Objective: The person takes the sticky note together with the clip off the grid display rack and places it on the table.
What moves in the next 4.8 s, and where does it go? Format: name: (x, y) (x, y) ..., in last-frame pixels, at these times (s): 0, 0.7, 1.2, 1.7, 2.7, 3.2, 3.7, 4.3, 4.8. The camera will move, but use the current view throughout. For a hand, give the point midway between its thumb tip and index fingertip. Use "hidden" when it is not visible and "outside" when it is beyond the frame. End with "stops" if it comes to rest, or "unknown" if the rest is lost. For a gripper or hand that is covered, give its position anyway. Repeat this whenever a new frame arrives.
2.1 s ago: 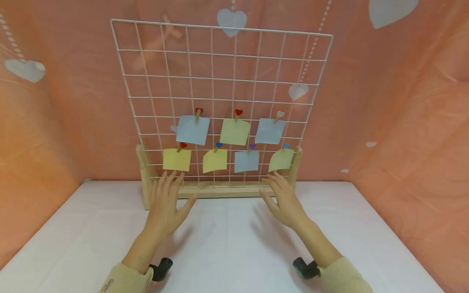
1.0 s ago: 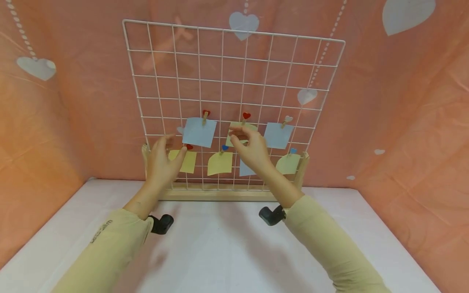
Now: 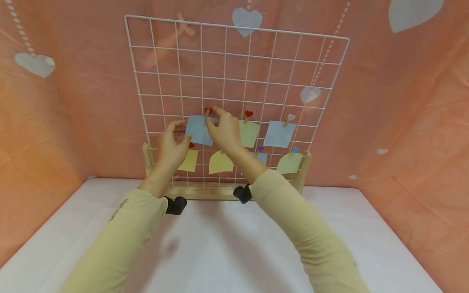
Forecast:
light blue sticky note: (199, 130) (199, 130) (201, 131) (199, 137) (199, 156) (198, 166) (198, 181) (191, 192) (183, 206)
wooden clip with red heart: (207, 114) (207, 113) (209, 114) (216, 110) (238, 131) (253, 147) (267, 163) (282, 183) (289, 200)
left hand: (186, 127) (185, 130) (185, 131) (182, 135) (182, 153) (181, 164) (182, 176) (177, 189) (170, 202)
right hand: (206, 112) (203, 109) (206, 110) (212, 106) (235, 128) (250, 144) (264, 161) (278, 180) (286, 197)

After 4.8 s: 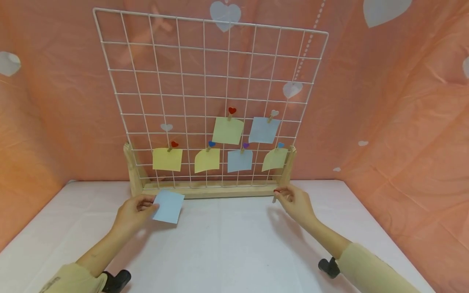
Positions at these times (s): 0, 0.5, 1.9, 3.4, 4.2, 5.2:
light blue sticky note: (169, 207) (162, 210) (150, 220) (155, 212) stops
wooden clip with red heart: (276, 195) (280, 202) (283, 216) stops
left hand: (154, 204) (148, 207) (132, 220) (142, 204) (159, 184) (182, 159)
right hand: (272, 192) (277, 200) (280, 214) (272, 189) (263, 170) (252, 151)

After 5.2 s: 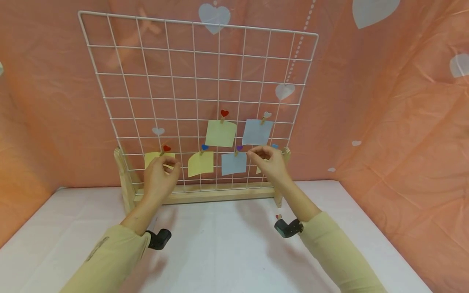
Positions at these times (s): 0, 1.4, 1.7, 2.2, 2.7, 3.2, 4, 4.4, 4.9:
light green sticky note: (221, 133) (221, 133) (221, 133) (221, 133) (221, 135) (221, 135) (217, 150) (214, 155) (210, 164)
wooden clip with red heart: (224, 116) (224, 116) (224, 116) (224, 116) (222, 117) (223, 116) (233, 129) (238, 136) (244, 143)
left hand: (175, 163) (197, 135) (200, 134) (205, 131) (209, 130) (208, 130) (202, 145) (199, 152) (195, 160)
right hand: (246, 154) (232, 120) (228, 116) (223, 112) (219, 111) (222, 110) (231, 124) (235, 131) (242, 139)

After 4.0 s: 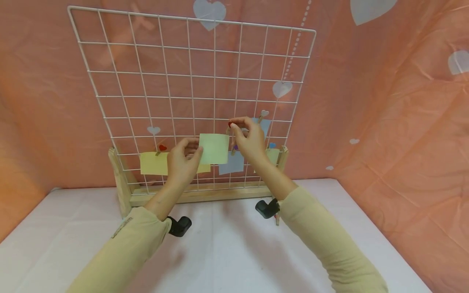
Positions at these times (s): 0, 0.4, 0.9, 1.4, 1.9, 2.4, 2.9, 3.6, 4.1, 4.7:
light green sticky note: (214, 149) (210, 155) (206, 164) (199, 173) (192, 184) (189, 192) (184, 205) (179, 215) (176, 219) (175, 226)
wooden clip with red heart: (230, 128) (234, 134) (242, 142) (250, 152) (256, 162) (264, 171) (273, 183) (284, 199) (288, 209) (288, 218)
left hand: (199, 144) (195, 151) (191, 159) (183, 168) (177, 178) (174, 188) (170, 200) (164, 210) (162, 214) (160, 224)
right hand: (228, 123) (232, 129) (239, 138) (246, 148) (254, 158) (262, 168) (271, 181) (282, 196) (284, 206) (284, 216)

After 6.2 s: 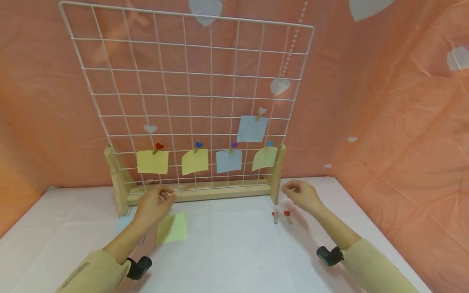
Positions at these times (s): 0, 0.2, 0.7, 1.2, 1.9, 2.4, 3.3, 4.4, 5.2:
light blue sticky note: (252, 129) (252, 129) (252, 129) (252, 129) (252, 129) (252, 129) (252, 130) (253, 140) (239, 163)
wooden clip with white heart: (261, 113) (261, 113) (261, 113) (261, 113) (261, 113) (261, 113) (260, 114) (266, 116) (279, 139)
left hand: (171, 196) (179, 187) (199, 170) (210, 154) (225, 139) (232, 133) (239, 129) (236, 138) (225, 163)
right hand: (281, 190) (279, 181) (277, 163) (276, 148) (272, 131) (268, 118) (257, 110) (264, 113) (276, 136)

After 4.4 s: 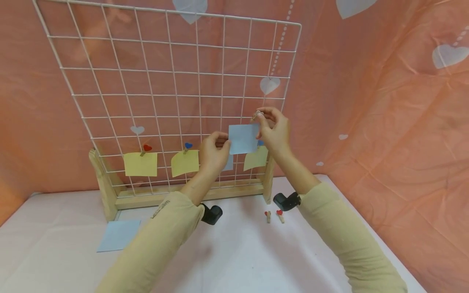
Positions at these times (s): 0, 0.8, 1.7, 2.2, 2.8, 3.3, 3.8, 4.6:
light blue sticky note: (243, 139) (230, 163) (218, 182) (213, 191) (209, 205) (204, 215) (204, 221) (202, 226)
wooden clip with white heart: (256, 116) (270, 138) (284, 165) (287, 180) (290, 191) (291, 200) (291, 213) (287, 216)
left hand: (227, 138) (215, 163) (203, 183) (198, 194) (193, 206) (188, 213) (187, 220) (184, 222)
right hand: (254, 112) (266, 135) (279, 162) (284, 177) (287, 188) (288, 197) (287, 210) (284, 212)

